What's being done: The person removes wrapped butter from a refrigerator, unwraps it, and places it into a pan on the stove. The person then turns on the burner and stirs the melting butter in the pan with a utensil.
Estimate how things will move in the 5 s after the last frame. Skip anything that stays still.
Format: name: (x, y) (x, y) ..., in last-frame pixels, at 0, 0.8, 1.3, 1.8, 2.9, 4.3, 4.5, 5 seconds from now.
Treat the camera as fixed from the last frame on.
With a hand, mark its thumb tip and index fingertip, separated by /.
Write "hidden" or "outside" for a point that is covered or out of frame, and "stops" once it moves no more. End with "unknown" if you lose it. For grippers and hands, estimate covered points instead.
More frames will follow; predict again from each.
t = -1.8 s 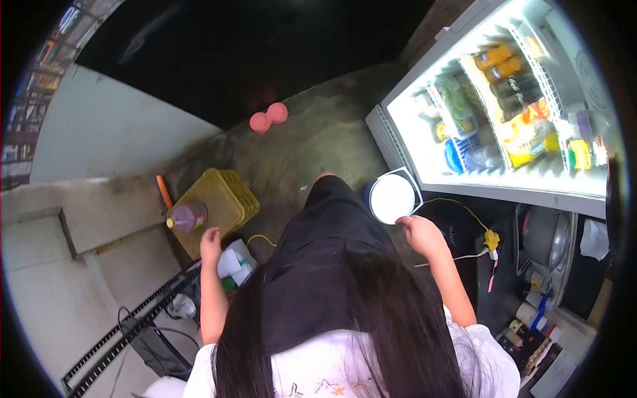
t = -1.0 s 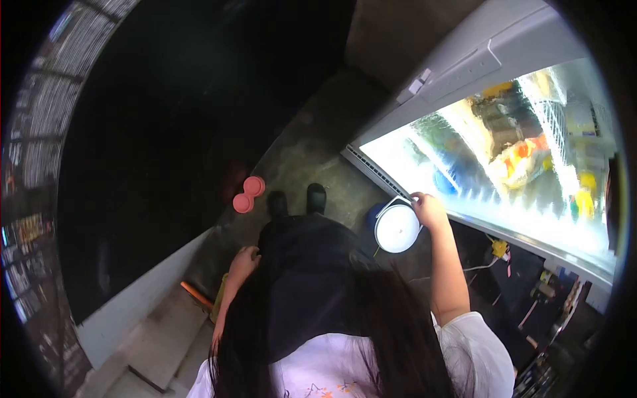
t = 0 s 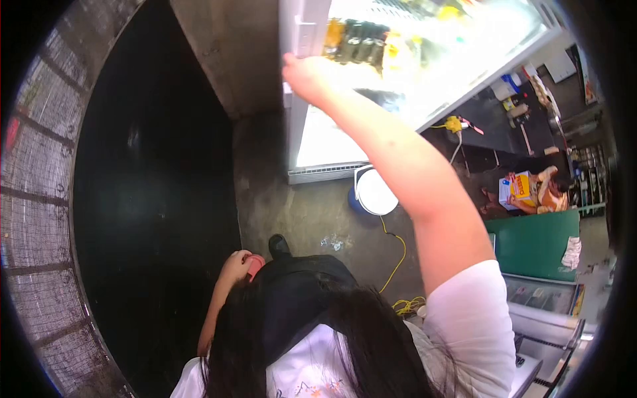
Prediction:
glass refrigerator door with white frame: (383, 65) (432, 86) (507, 147) (506, 190) (500, 192) (497, 173) (500, 171) (502, 166)
left hand: (251, 260)/(250, 253) outside outside (425, 351)/outside (394, 172)/(397, 172) (404, 322)/(403, 319) (403, 321)/(402, 318) (406, 317)/(405, 315)
right hand: (290, 69)/(291, 66) (379, 215)/(376, 211) (444, 274)/(449, 271) (488, 269)/(519, 283) (481, 252)/(506, 291) (481, 256)/(515, 267) stops

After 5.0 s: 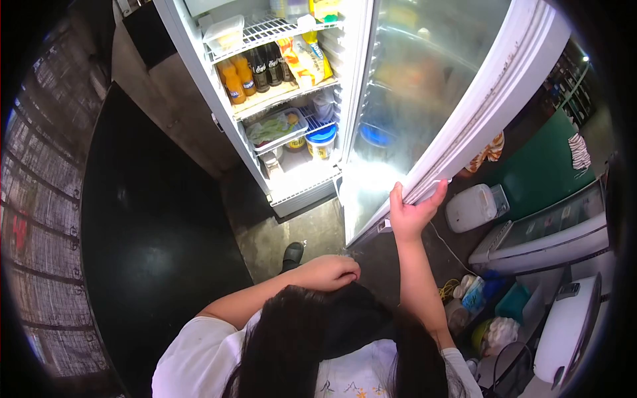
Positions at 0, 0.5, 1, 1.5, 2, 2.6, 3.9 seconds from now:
glass refrigerator door with white frame: (423, 104) (426, 97) (428, 92) (429, 87) (426, 88) (427, 91) (416, 89)

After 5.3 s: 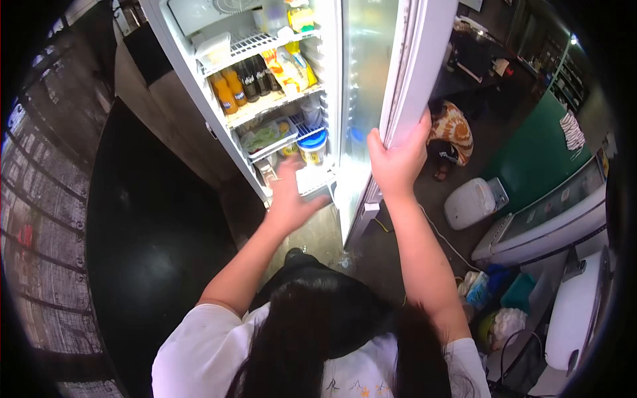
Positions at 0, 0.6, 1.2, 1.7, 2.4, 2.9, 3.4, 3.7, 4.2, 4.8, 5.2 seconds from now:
glass refrigerator door with white frame: (378, 95) (382, 77) (386, 71) (405, 72) (419, 72) (410, 77) (347, 50) (267, 69) (284, 99) stops
butter in a paper wrapper: (285, 33) (285, 33) (285, 33) (285, 33) (288, 32) (260, 74) (234, 196) (234, 206) (290, 203) (441, 262) (476, 236)
left hand: (319, 200)/(299, 165) (400, 177)/(373, 138) (402, 184)/(369, 143) (271, 66)/(275, 56) (283, 32)/(286, 30) (257, 80)/(250, 77) (230, 202)/(227, 196) (229, 211)/(226, 204) (286, 208)/(283, 198) (442, 263)/(444, 254) (482, 235)/(484, 228)
right hand: (378, 131)/(422, 100) (380, 131)/(422, 102) (381, 133)/(424, 102) (375, 138)/(418, 109) (328, 141)/(369, 115) (309, 137)/(346, 112) (217, 134)/(240, 101) (243, 154)/(256, 125) (332, 297)/(340, 287) (444, 287)/(455, 277) (481, 240)/(483, 234)

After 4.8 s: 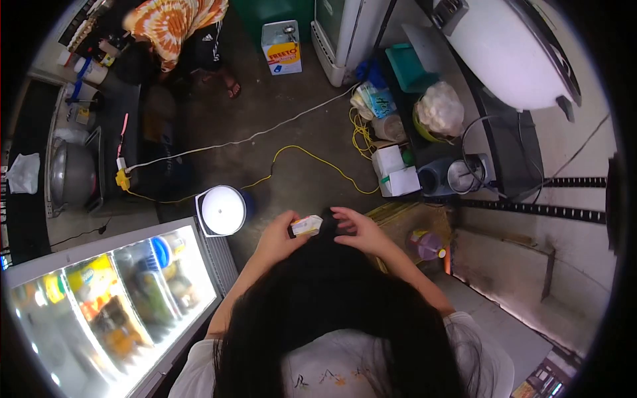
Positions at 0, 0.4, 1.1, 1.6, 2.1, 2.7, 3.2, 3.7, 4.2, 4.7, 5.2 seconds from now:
butter in a paper wrapper: (307, 226) (290, 154) (214, 48) (199, 42) (192, 14) outside outside outside (167, 1) outside outside
left hand: (307, 238)/(298, 224) (295, 169)/(288, 154) (218, 58)/(220, 54) (206, 51)/(205, 47) (197, 19)/(196, 20) outside outside outside (168, 4)/(169, 4) outside outside
right hand: (338, 240)/(334, 214) (301, 172)/(296, 154) (222, 56)/(225, 53) (208, 46)/(208, 43) (201, 17)/(200, 17) outside outside outside (173, 5)/(174, 3) outside outside

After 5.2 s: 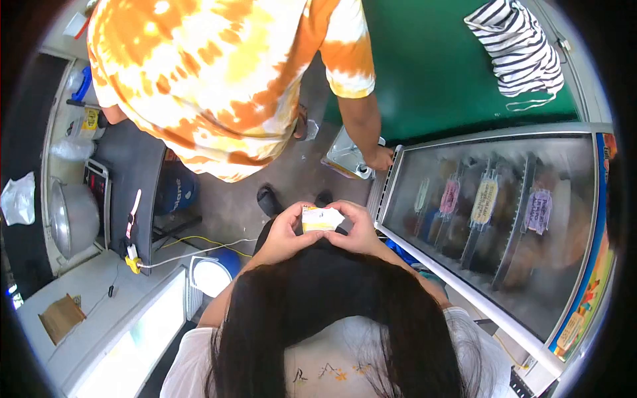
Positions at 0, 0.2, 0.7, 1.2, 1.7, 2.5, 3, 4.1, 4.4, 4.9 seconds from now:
butter in a paper wrapper: (321, 219) (320, 216) (286, 220) (286, 229) (305, 223) (331, 215) (341, 208) (242, 105) (227, 71) outside
left hand: (320, 235)/(318, 211) (320, 232)/(317, 210) (289, 239)/(286, 213) (285, 248)/(285, 221) (305, 242)/(304, 218) (332, 230)/(328, 207) (345, 223)/(342, 205) (242, 110)/(243, 103) (230, 73)/(229, 71) outside
right hand: (326, 233)/(326, 211) (326, 230)/(326, 208) (294, 235)/(294, 211) unknown

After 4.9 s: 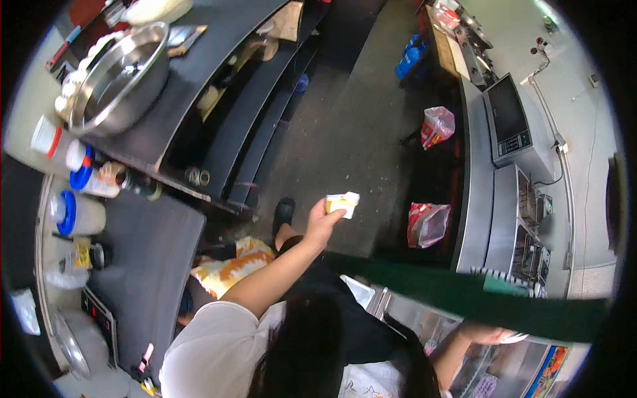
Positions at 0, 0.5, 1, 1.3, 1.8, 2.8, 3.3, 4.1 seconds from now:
butter in a paper wrapper: (342, 205) (376, 124) (388, 104) (425, 80) (447, 21) (463, 20) (474, 27) (482, 36)
left hand: (344, 211)/(342, 199) (379, 127)/(378, 125) (391, 104)/(388, 106) (424, 79)/(424, 80) (445, 20)/(446, 18) (460, 16)/(461, 18) (461, 24)/(461, 26) (459, 31)/(457, 32)
right hand: (505, 310)/(515, 299) (430, 220)/(430, 223) (385, 187)/(379, 192) (418, 133)/(414, 138) (452, 24)/(451, 24) (468, 24)/(465, 22) (476, 29)/(476, 29) (486, 36)/(486, 39)

